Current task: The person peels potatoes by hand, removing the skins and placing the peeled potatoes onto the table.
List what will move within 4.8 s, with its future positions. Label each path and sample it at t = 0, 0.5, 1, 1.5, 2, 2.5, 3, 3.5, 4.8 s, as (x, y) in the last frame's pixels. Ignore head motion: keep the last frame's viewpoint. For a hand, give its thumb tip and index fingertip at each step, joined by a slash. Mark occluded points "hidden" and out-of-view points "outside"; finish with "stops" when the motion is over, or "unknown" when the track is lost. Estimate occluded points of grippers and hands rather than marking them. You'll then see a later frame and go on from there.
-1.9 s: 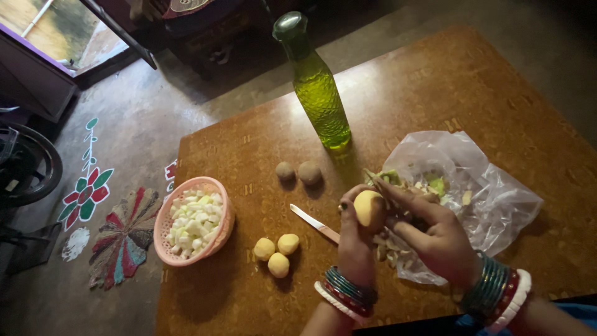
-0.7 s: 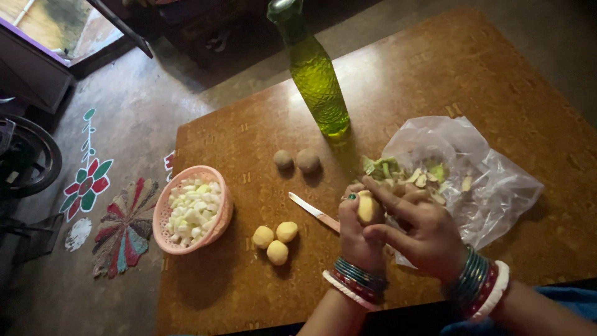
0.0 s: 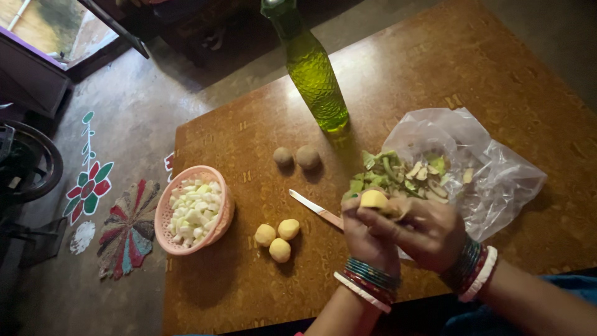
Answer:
potato: (374, 202) (362, 192) (366, 202) (371, 199) (369, 195) (371, 203) (364, 193) (363, 189) (374, 193)
blue-handled peeler: (373, 183) (377, 173) (375, 190) hidden hidden hidden (380, 171) hidden hidden
left hand: (354, 196)/(376, 191) (345, 190)/(366, 179) (349, 190)/(377, 180) (359, 192)/(377, 190) (356, 187)/(378, 185) (354, 190)/(370, 193) (339, 180)/(370, 187) (337, 179)/(364, 190) (348, 191)/(370, 191)
right hand: (375, 228)/(362, 212) (371, 213)/(372, 162) (368, 225)/(364, 177) (373, 226)/(370, 174) (369, 220)/(352, 204) (372, 223)/(354, 186) (371, 215)/(372, 165) (369, 212)/(355, 196) (377, 214)/(359, 206)

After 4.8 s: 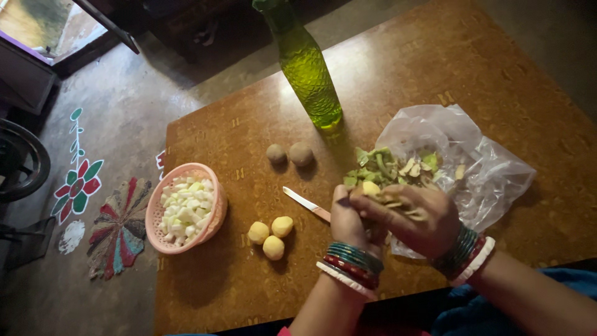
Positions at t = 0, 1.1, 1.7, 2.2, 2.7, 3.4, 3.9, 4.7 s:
potato: (369, 190) (361, 204) (354, 194) (355, 202) (358, 207) (355, 198) (357, 207) (352, 208)
blue-handled peeler: hidden hidden (348, 218) (355, 199) (361, 185) hidden hidden (356, 196)
left hand: (344, 189)/(366, 189) (341, 189)/(359, 181) (337, 185)/(360, 180) (336, 180)/(358, 176) (358, 193)/(363, 184) (337, 181)/(354, 177) (351, 193)/(360, 188) (338, 194)/(359, 190)
right hand: (373, 211)/(355, 203) (354, 232)/(352, 163) (361, 224)/(344, 209) (365, 232)/(357, 165) (361, 234)/(358, 183) (363, 226)/(365, 171) (352, 233)/(346, 173) (353, 229)/(348, 187)

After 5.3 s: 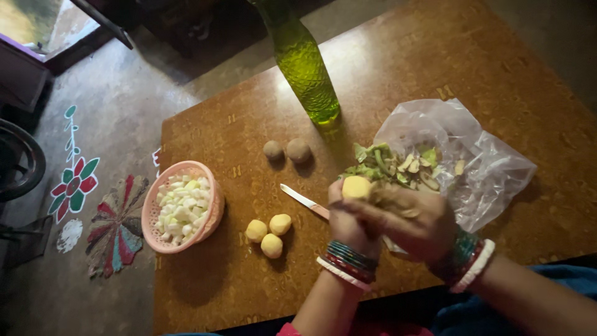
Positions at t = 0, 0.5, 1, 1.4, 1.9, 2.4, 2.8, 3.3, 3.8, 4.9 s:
potato: (357, 189) (363, 187) (362, 188) (362, 184) (358, 178) (350, 196) (361, 200) (360, 197) (360, 196) (363, 204)
blue-handled peeler: (369, 178) (377, 166) (374, 177) (369, 195) (373, 186) (377, 177) (372, 180) (362, 194) (349, 212) (375, 182)
left hand: (337, 181)/(363, 179) (343, 168)/(369, 182) (338, 173)/(359, 173) (338, 172)/(364, 176) (335, 169)/(361, 168) (336, 180)/(351, 166) (343, 185)/(366, 174) (345, 186)/(363, 174) (343, 184)/(363, 179) (368, 196)/(364, 188)
right hand: (362, 215)/(345, 201) (367, 211)/(367, 151) (371, 209)/(362, 165) (368, 202)/(353, 189) (361, 218)/(350, 186) (367, 212)/(366, 164) (366, 225)/(366, 173) (361, 223)/(361, 167) (363, 226)/(346, 205) (359, 229)/(361, 170)

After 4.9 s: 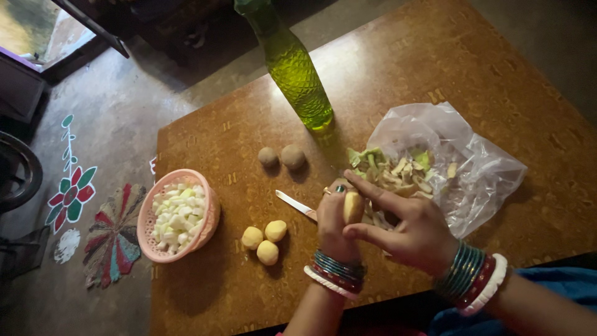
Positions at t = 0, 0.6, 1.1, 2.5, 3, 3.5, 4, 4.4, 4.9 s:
potato: (353, 207) (349, 212) (351, 202) (354, 212) (349, 198) (351, 195) (356, 194) (349, 196) (351, 196)
blue-handled peeler: (362, 186) (351, 200) (351, 190) hidden (340, 221) (368, 181) (346, 207) (343, 210) (339, 214)
left hand: (357, 199)/(353, 191) (354, 204)/(358, 188) (332, 191)/(355, 184) (341, 193)/(362, 178) (336, 191)/(348, 184) (329, 183)/(356, 171) (338, 183)/(362, 179) (327, 178)/(357, 193) (337, 186)/(361, 186)
right hand: (348, 233)/(348, 174) (350, 233)/(343, 193) (356, 219)/(344, 186) (348, 235)/(337, 181) (356, 222)/(332, 211) (351, 219)/(351, 167) (361, 215)/(342, 200) (364, 215)/(362, 168) (360, 224)/(339, 211)

